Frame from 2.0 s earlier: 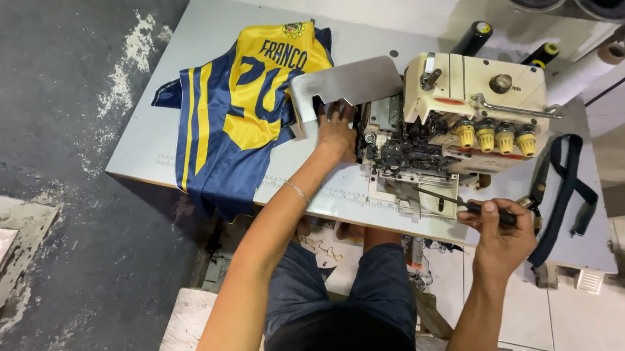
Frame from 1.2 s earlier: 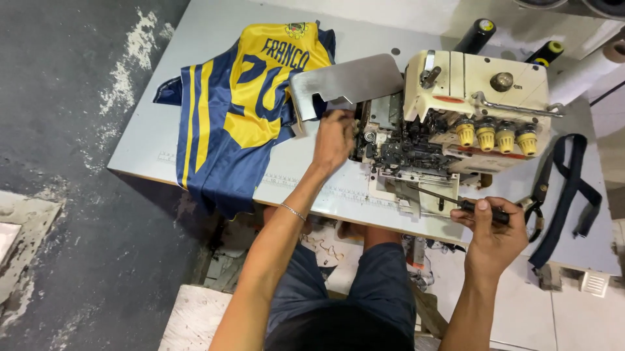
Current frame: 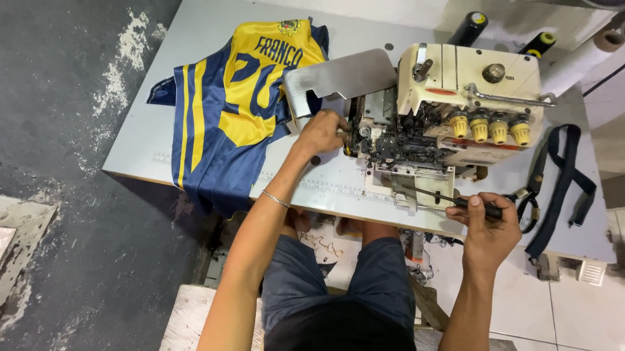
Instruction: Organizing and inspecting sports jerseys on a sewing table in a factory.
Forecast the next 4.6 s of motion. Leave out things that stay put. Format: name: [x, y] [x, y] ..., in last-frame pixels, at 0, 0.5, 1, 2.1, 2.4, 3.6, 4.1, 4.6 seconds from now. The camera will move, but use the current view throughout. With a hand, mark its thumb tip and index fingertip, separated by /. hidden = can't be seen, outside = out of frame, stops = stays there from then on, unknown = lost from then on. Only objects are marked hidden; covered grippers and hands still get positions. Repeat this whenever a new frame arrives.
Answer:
black-handled screwdriver: [452, 200] [447, 194] [446, 196] [447, 179] [443, 180] [439, 178] stops
dark clump of fabric scraps: [347, 139] [339, 220] hidden [329, 268] stops
small yellow fabric scrap: hidden hidden hidden hidden hidden [345, 138] [340, 158] [339, 166]
left hand: [348, 142]/[350, 134] [331, 222]/[339, 218] [347, 161]/[349, 151] [343, 154]/[342, 133] [342, 138]/[344, 131] [346, 144]/[343, 125] [326, 127]/[350, 130] [292, 122]/[358, 122]
right hand: [476, 196]/[482, 197] [471, 192]/[476, 192] [469, 193]/[474, 193] [471, 179]/[473, 177] [471, 181]/[474, 179] [464, 179]/[469, 177] [461, 179]/[466, 177] [458, 178]/[464, 177]

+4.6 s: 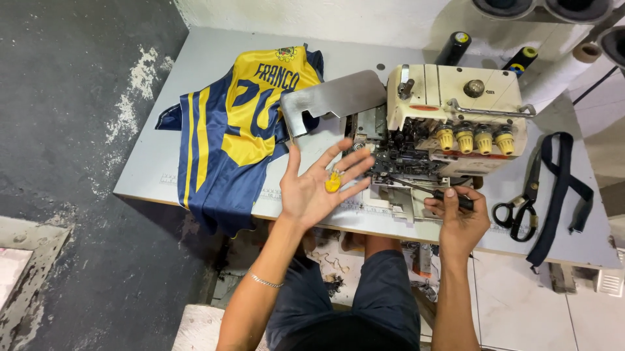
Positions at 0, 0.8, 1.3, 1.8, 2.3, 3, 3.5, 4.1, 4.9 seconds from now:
black-handled screwdriver: [431, 191] [433, 198] [435, 202] [439, 205] [429, 200] [436, 200] stops
grey fabric scrap: hidden hidden hidden hidden [337, 168] [337, 267] [333, 282] stops
left hand: [287, 143]/[349, 141] [327, 166]/[331, 159] [347, 163]/[344, 141] [344, 153]/[347, 148] [316, 166]/[318, 164] [336, 255]/[336, 241] [344, 177]/[342, 165] [331, 161]/[337, 160] [331, 178]/[335, 160]
right hand: [451, 190]/[457, 188] [457, 197]/[461, 195] [459, 200]/[465, 198] [462, 203]/[468, 201] [452, 196]/[457, 195] [457, 197]/[463, 199] [462, 199]/[468, 198] [468, 202]/[473, 201] [461, 200]/[467, 200]

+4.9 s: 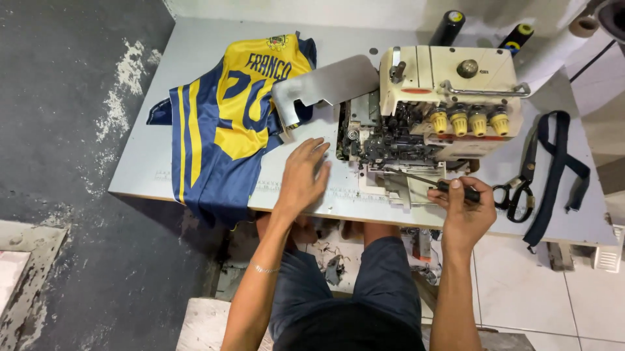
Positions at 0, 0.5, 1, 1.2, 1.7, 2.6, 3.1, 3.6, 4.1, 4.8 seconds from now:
black-handled screwdriver: [436, 184] [440, 185] [436, 190] [431, 188] [446, 169] [421, 172] [410, 182] [466, 184] [452, 188] [389, 196]
left hand: [327, 164]/[331, 146] [354, 195]/[338, 172] [357, 252]/[352, 237] [345, 217]/[349, 221] [303, 161]/[292, 126] [326, 160]/[326, 148] [393, 186]/[400, 176] [332, 145]/[334, 124] [360, 170]/[369, 179] [387, 197]/[404, 193]
right hand: [459, 181]/[465, 180] [463, 183]/[468, 183] [455, 189]/[461, 189] [442, 189]/[451, 187] [453, 171]/[465, 168] [414, 176]/[420, 175] [428, 179]/[436, 170] [487, 182]/[507, 180] [457, 198]/[481, 192] [377, 213]/[386, 201]

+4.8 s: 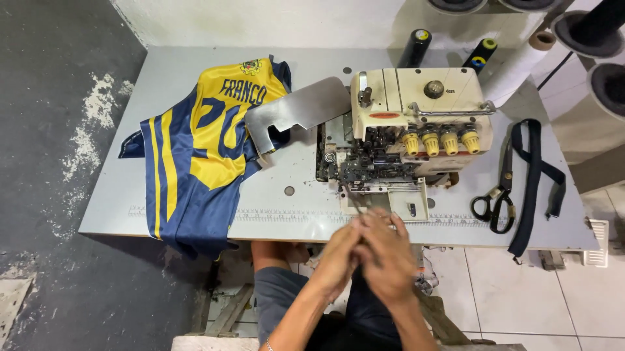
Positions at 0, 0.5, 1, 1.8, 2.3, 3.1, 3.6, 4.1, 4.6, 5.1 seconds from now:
black-handled screwdriver: [364, 222] [338, 206] [236, 271] hidden hidden hidden hidden hidden hidden hidden
left hand: [361, 225]/[379, 217] [320, 244]/[321, 238] [229, 266]/[248, 244] outside [329, 178]/[334, 163] [284, 119]/[281, 99] [320, 161]/[313, 140] [310, 180]/[311, 176] [293, 180]/[300, 178] [293, 180]/[300, 180]
right hand: [353, 240]/[361, 228] [328, 209]/[317, 197] [267, 265]/[258, 244] [318, 238]/[314, 227] [368, 229]/[383, 208] [365, 223]/[382, 204] [388, 210]/[410, 186] [383, 216]/[398, 192] [383, 220]/[395, 201] [383, 220]/[395, 203]

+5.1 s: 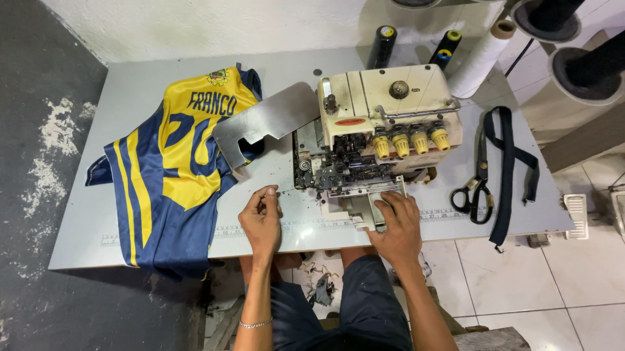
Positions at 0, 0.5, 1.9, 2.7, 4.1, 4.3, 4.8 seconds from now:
steel swing-out cloth plate: [265, 117] [265, 117] [265, 117] [265, 117] [309, 144] stops
left hand: [269, 190]/[277, 189] [271, 189]/[278, 188] [275, 186]/[282, 188] [291, 189]/[295, 178] [302, 178]/[287, 169] [290, 160]/[284, 147] [270, 137]/[272, 110]
right hand: [365, 221]/[375, 203] [367, 220]/[376, 202] [380, 206]/[383, 192] [350, 228]/[361, 206] [350, 225]/[362, 205] [353, 223]/[368, 200] [329, 223]/[349, 198]

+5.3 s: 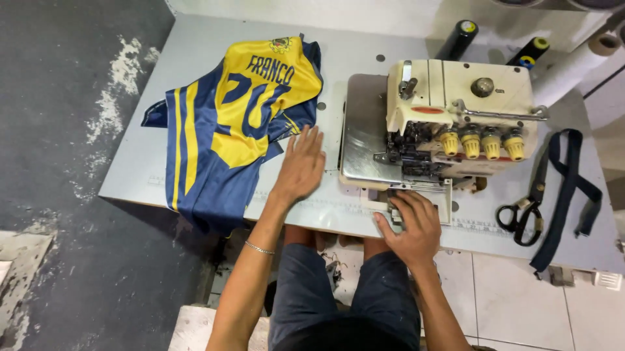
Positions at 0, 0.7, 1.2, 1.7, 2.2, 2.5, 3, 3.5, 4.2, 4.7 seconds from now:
cream hinged sewing machine front cover: [419, 203] [419, 203] [419, 203] [419, 203] [419, 203] [429, 198] [433, 181] [433, 173] stops
left hand: [324, 154]/[323, 134] [333, 275]/[357, 262] [355, 193]/[402, 191] [401, 276]/[406, 274] [325, 181]/[324, 167] [327, 180]/[326, 170] [321, 178]/[319, 169] [340, 185]/[337, 175] [340, 185]/[337, 177] [341, 187]/[339, 180]
right hand: [376, 213]/[391, 201] [390, 210]/[400, 203] [374, 234]/[374, 202] [538, 270]/[512, 216] [383, 221]/[400, 204] [419, 199]/[440, 185] [433, 170]/[459, 183] [419, 187]/[429, 184] [462, 185]/[456, 189] [462, 188]/[457, 190]

